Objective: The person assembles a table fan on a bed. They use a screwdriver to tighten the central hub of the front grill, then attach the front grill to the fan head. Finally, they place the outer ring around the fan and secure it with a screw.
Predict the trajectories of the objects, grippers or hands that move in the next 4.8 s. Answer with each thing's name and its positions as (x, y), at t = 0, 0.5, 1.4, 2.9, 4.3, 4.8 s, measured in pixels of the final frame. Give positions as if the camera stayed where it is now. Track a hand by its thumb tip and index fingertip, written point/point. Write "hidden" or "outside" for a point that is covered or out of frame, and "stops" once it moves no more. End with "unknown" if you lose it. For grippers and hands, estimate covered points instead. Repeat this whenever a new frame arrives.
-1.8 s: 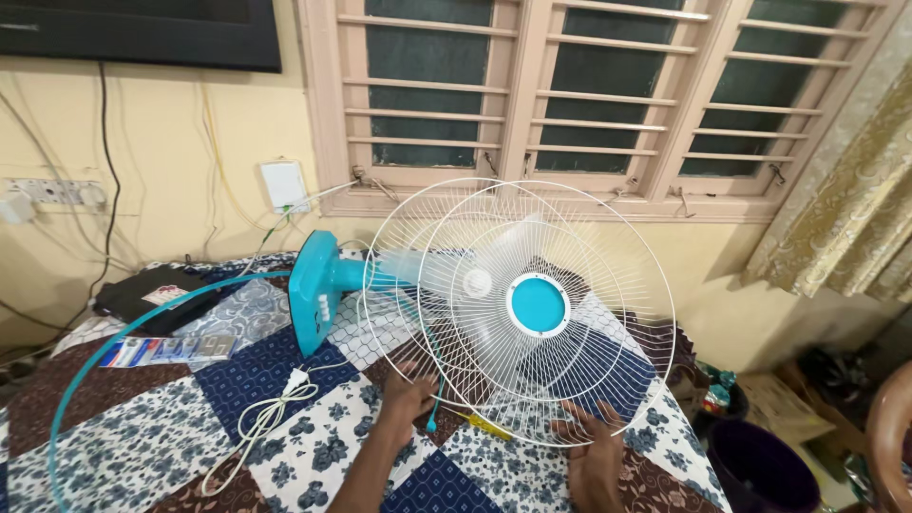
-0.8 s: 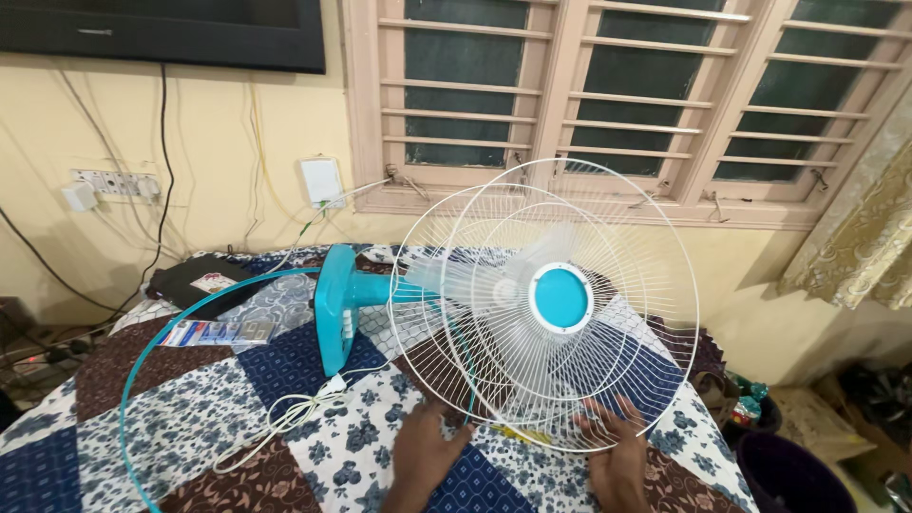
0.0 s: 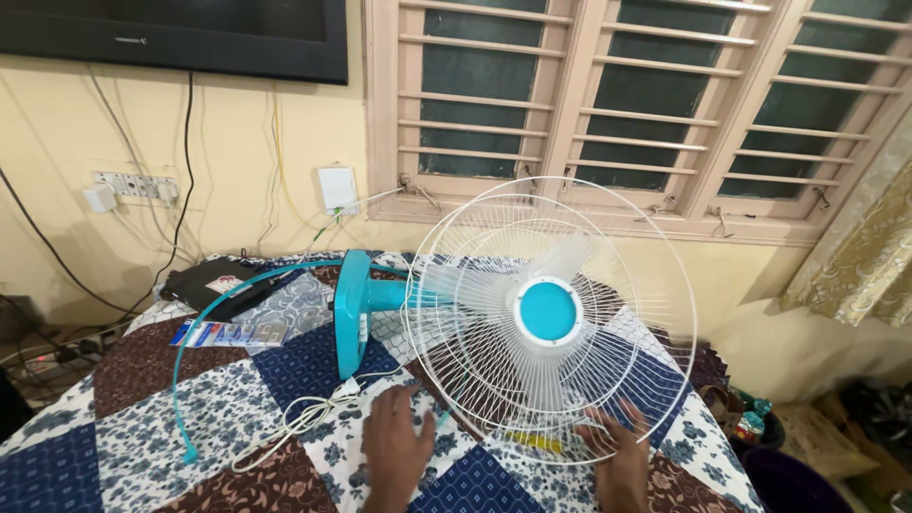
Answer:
white wire front fan grill with teal hub: (547, 311) (521, 292) (565, 259) (544, 339) (540, 298) (534, 296)
left hand: (426, 410)/(411, 384) (399, 357)/(422, 339) (452, 313)/(449, 274) (408, 388)/(431, 390) (426, 314)/(410, 302) (427, 309)/(413, 298)
right hand: (609, 420)/(625, 405) (591, 393)/(603, 377) (676, 305)/(619, 270) (659, 373)/(596, 350) (644, 331)/(633, 338) (636, 334)/(633, 338)

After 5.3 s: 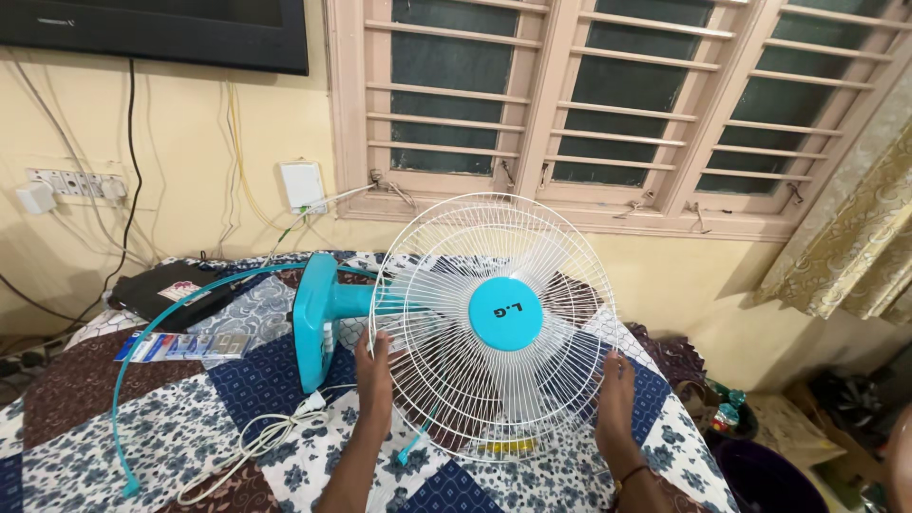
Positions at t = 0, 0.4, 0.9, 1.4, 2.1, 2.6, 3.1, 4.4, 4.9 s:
white wire front fan grill with teal hub: (504, 313) (506, 303) (506, 292) (508, 296) (500, 299) stops
teal plastic outer ring: (271, 368) (271, 368) (271, 368) (271, 368) (271, 368) (271, 368) (280, 365) (260, 403) (272, 416)
left hand: (383, 333)/(367, 332) (392, 326)/(370, 313) (400, 314)/(368, 306) (387, 335)/(366, 330) (362, 406)/(365, 401) (330, 421)/(331, 408) (388, 432)/(387, 427) (349, 468)/(346, 465) (286, 446)/(281, 437)
right hand: (614, 355)/(618, 359) (618, 354)/(617, 356) (613, 341)/(619, 338) (629, 362)/(612, 357) (479, 412)/(487, 389) (420, 454)/(415, 444) (449, 441)/(441, 436) (401, 449)/(405, 463) (360, 499)/(371, 490)

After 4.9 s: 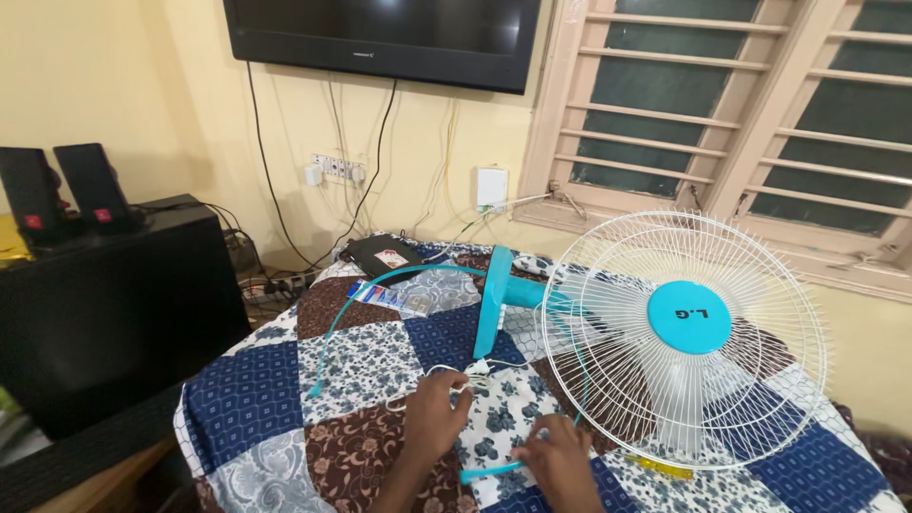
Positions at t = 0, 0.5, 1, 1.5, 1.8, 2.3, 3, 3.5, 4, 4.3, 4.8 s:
teal plastic outer ring: (449, 368) (450, 365) (444, 360) (448, 351) (450, 351) (439, 365) (452, 354) (447, 351) (439, 356) (440, 357) (423, 360)
left hand: (466, 391)/(462, 382) (490, 427)/(474, 450) (416, 392)/(410, 388) (478, 406)/(467, 413) (404, 373)/(401, 385) (374, 394)/(322, 389) (355, 357)/(337, 351) (365, 377)/(322, 364) (339, 367)/(316, 353) (364, 371)/(312, 364) (300, 361)/(283, 343)
right hand: (512, 458)/(521, 455) (506, 435)/(504, 436) (526, 448)/(524, 446) (504, 425)/(509, 419) (523, 435)/(518, 414) (467, 469)/(474, 457) (524, 446)/(528, 438) (467, 447)/(476, 439) (520, 447)/(517, 444) (470, 477)/(480, 465) (512, 458)/(509, 442)

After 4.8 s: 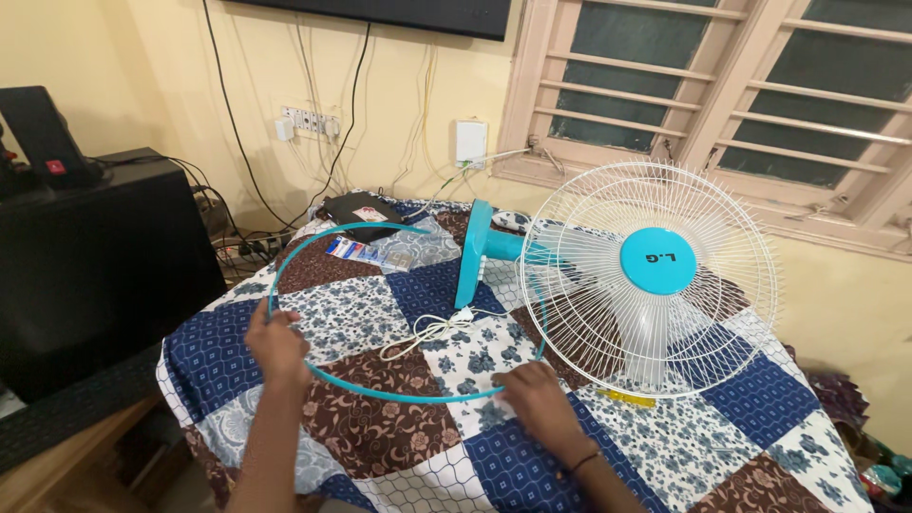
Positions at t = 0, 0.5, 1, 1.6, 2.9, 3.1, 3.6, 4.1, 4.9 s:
teal plastic outer ring: (408, 311) (412, 292) (429, 294) (412, 301) (429, 262) (444, 276) (442, 274) (441, 281) (525, 250)
left hand: (285, 314)/(266, 297) (358, 329)/(324, 321) (323, 328)/(311, 317) (345, 357)/(322, 351) (321, 313)/(329, 339) (343, 328)/(341, 351) (320, 343)/(339, 351) (308, 328)/(336, 328) (394, 263)/(386, 243)
right hand: (495, 394)/(492, 381) (455, 390)/(463, 388) (471, 401)/(481, 389) (447, 400)/(456, 397) (549, 245)/(604, 195) (545, 233)/(592, 178) (539, 288)/(539, 279) (550, 302)/(547, 264) (644, 329)/(648, 326)

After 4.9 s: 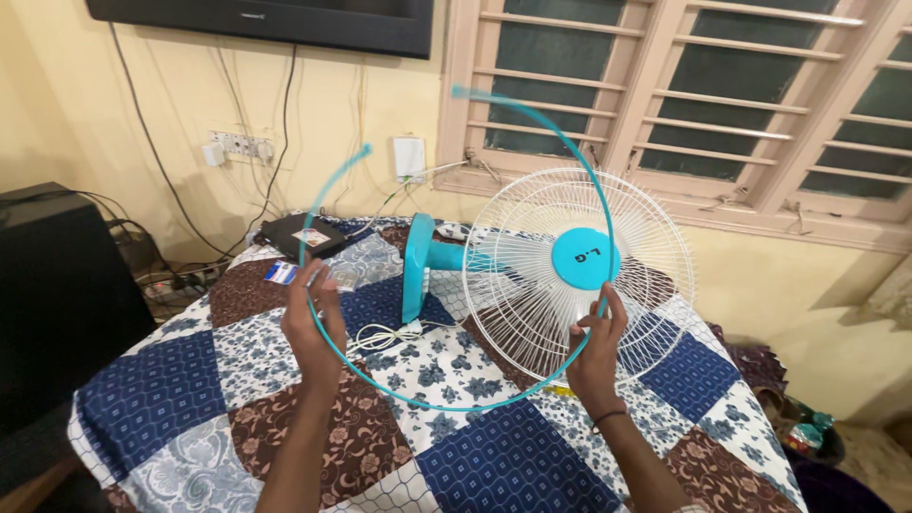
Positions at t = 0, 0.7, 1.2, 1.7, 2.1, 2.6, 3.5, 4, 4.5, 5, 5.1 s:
teal plastic outer ring: (459, 256) (540, 254) (556, 298) (566, 266) (556, 284) (557, 294) (550, 321) (550, 334) (565, 310) (570, 274) (580, 280)
left hand: (327, 281)/(318, 262) (408, 310)/(399, 276) (432, 308)/(422, 294) (433, 307)/(421, 281) (430, 258)/(423, 248) (433, 242)/(437, 236) (432, 241)/(431, 226) (458, 257)/(454, 246) (460, 247)/(459, 251) (465, 269)/(460, 274) (472, 279)/(465, 282)
right hand: (578, 321)/(581, 318) (637, 363)/(644, 356) (676, 376)/(696, 365) (696, 367)/(716, 343) (685, 344)/(696, 321) (707, 325)/(711, 295) (691, 321)/(685, 288) (688, 316)/(682, 284) (677, 324)/(690, 312) (660, 373)/(654, 367) (664, 375)/(651, 369)

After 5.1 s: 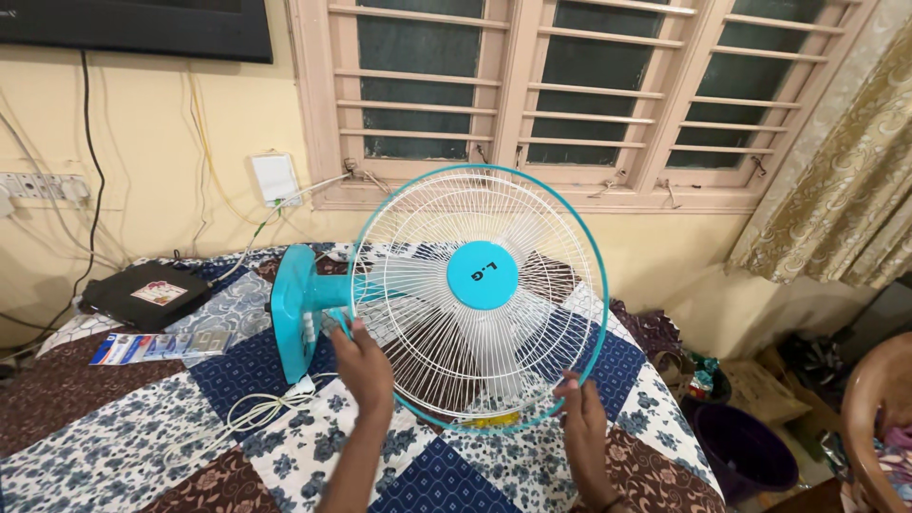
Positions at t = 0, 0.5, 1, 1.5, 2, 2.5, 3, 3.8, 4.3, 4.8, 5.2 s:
teal plastic outer ring: (477, 298) (470, 284) (479, 294) (494, 287) (478, 298) (446, 278) (473, 271) (473, 303) (462, 307) (471, 319) (478, 304)
left hand: (354, 320)/(349, 322) (362, 359)/(367, 360) (348, 363)/(353, 364) (367, 387)/(370, 396) (382, 396)/(374, 395) (357, 381)/(358, 382) (383, 393)/(395, 389) (343, 374)/(341, 364) (349, 362)/(350, 362) (349, 365)/(339, 357) (354, 366)/(343, 357)
right hand: (575, 382)/(563, 375) (560, 381)/(554, 365) (597, 361)/(580, 362) (597, 350)/(581, 357) (583, 349)/(569, 348) (505, 388)/(509, 372) (508, 395)/(510, 377) (610, 368)/(616, 352) (587, 369)/(592, 354) (612, 354)/(611, 338) (619, 340)/(606, 333)

